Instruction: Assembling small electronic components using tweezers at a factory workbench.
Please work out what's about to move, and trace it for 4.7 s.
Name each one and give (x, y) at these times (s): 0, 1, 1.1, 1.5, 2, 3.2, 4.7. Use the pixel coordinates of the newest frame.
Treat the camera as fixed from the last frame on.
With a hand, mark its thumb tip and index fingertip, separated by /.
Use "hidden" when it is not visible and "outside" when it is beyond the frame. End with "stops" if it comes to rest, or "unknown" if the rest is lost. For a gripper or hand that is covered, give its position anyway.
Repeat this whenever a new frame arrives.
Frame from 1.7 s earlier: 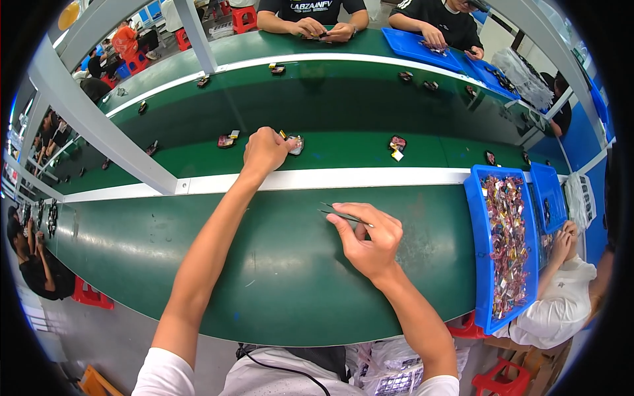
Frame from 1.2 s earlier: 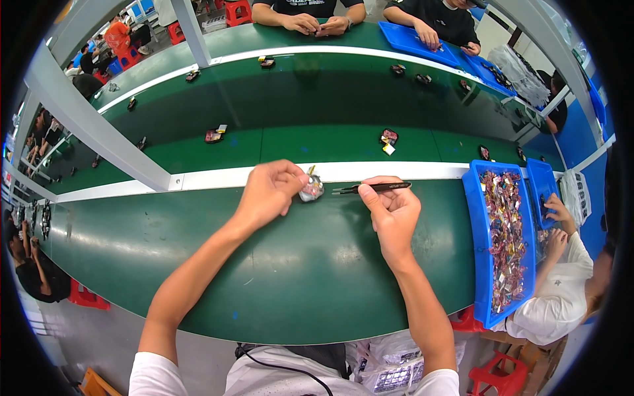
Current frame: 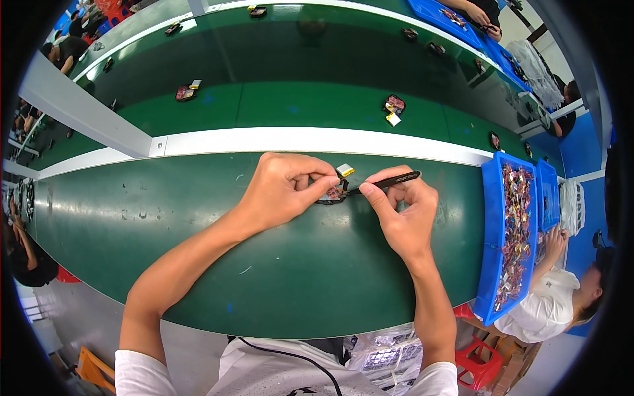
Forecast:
black tweezers: (384, 183) (390, 177) (391, 176) (392, 176) (383, 194) (378, 201) (371, 203)
small black electronic module with battery: (332, 191) (338, 183) (340, 184) (340, 182) (337, 179) (327, 175) (325, 183)
left hand: (331, 181)/(332, 177) (325, 175)/(333, 166) (324, 175)/(332, 167) (327, 173)/(333, 168) (323, 162)/(334, 163) (322, 162)/(334, 162) (324, 166)/(331, 172)
right hand: (365, 185)/(372, 180) (377, 175)/(377, 174) (380, 174)/(379, 174) (382, 173)/(381, 172) (365, 192)/(371, 186) (356, 195)/(364, 191) (351, 199)/(359, 196)

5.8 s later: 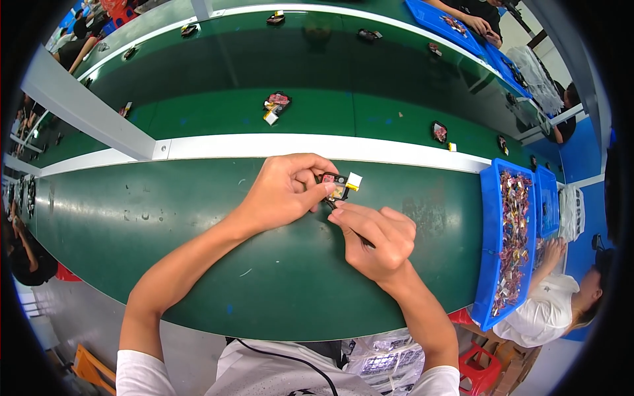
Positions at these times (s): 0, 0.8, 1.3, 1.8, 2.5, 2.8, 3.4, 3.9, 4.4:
black tweezers: (353, 225) (360, 213) (367, 200) (368, 197) (390, 186) (380, 194) (377, 197) (380, 192) (381, 194)
small black electronic module with battery: (335, 187) (336, 202) (196, 91) (187, 92) (163, 97) stops
small black electronic module with battery: (277, 102) (277, 102) (277, 102) (238, 102) (303, 150) (331, 178) (336, 186) stops
left hand: (330, 186)/(333, 178) (326, 186)/(328, 180) (194, 91)/(189, 89) (242, 102)/(247, 91) (294, 140)/(294, 133) (327, 173)/(325, 167) (330, 184)/(333, 174) (334, 188)/(338, 174) (332, 178)/(338, 175)
right hand: (348, 217)/(341, 215) (344, 209)/(349, 208) (351, 197)/(361, 193) (354, 195)/(364, 192) (372, 185)/(377, 179) (368, 191)/(372, 185) (361, 194)/(366, 189) (369, 191)/(369, 187) (367, 193)/(371, 187)

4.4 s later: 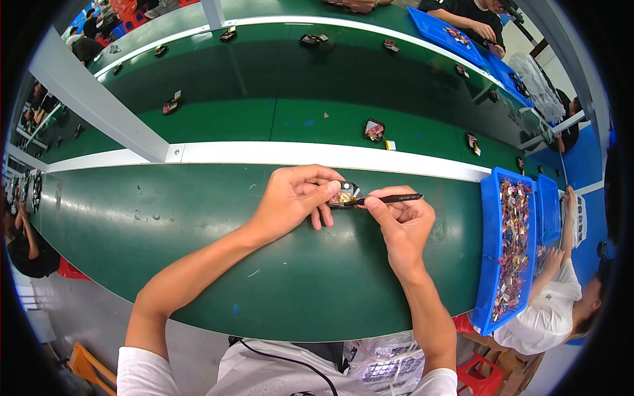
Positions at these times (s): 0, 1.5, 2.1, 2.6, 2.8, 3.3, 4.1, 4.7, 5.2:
black tweezers: (381, 200) (380, 206) (377, 212) (373, 218) (373, 219) (362, 224) (380, 208) (370, 208) (387, 195)
small black electronic module with battery: (343, 194) (341, 192) (335, 193) (334, 192) (336, 192) (337, 189) (287, 121) (214, 104) (214, 104)
small black electronic module with battery: (373, 130) (373, 130) (373, 130) (373, 130) (373, 130) (373, 130) (373, 130) (277, 125) (295, 139)
left hand: (336, 185)/(342, 182) (333, 185)/(341, 182) (329, 183)/(340, 184) (332, 186)/(341, 183) (336, 190)/(343, 183) (338, 193)/(341, 181) (271, 115)/(272, 109) (280, 118)/(281, 110) (295, 125)/(291, 124)
right hand: (369, 200)/(372, 194) (361, 205)/(366, 201) (358, 210)/(364, 207) (352, 215)/(359, 210) (353, 214)/(360, 212) (351, 217)/(354, 216) (362, 206)/(373, 204) (356, 204)/(365, 201) (367, 197)/(374, 190)

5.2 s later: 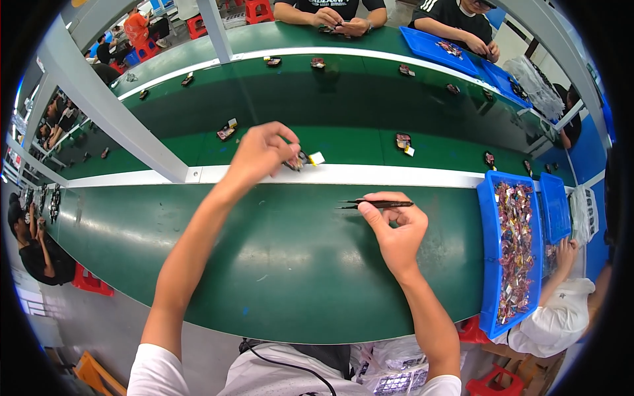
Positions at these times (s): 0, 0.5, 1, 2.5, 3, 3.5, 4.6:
black tweezers: (378, 204) (377, 210) (374, 210) (373, 221) (372, 222) (373, 218) (352, 236)
small black electronic module with battery: (295, 159) (326, 210) (324, 205) (326, 201) (325, 198) (325, 200) (327, 205)
left hand: (296, 148)/(293, 147) (330, 202)/(328, 201) (331, 200)/(331, 199) (326, 196)/(336, 193) (324, 194)/(334, 191) (325, 196)/(334, 194) (333, 211)/(335, 199)
right hand: (361, 206)/(366, 200) (359, 210)/(365, 207) (360, 210)/(365, 207) (353, 217)/(360, 215) (353, 216)/(359, 215) (355, 215)/(360, 212) (340, 229)/(340, 227)

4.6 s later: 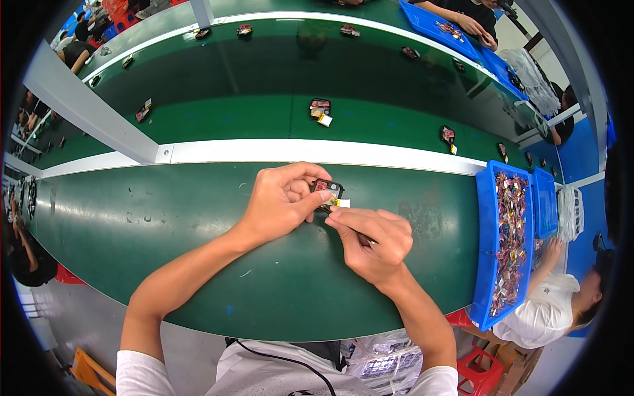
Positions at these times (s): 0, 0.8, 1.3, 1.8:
black tweezers: (351, 227) (367, 198) (362, 202) (369, 194)
small black electronic module with battery: (328, 194) (241, 94) (220, 89) (220, 89)
small black electronic module with battery: (320, 108) (320, 108) (306, 107) (285, 114)
left hand: (326, 195)/(328, 181) (243, 90)/(237, 86) (294, 97)/(295, 91) (273, 103)/(271, 103)
right hand: (336, 217)/(338, 216) (348, 196)/(359, 191) (347, 199)/(356, 195) (349, 195)/(359, 195)

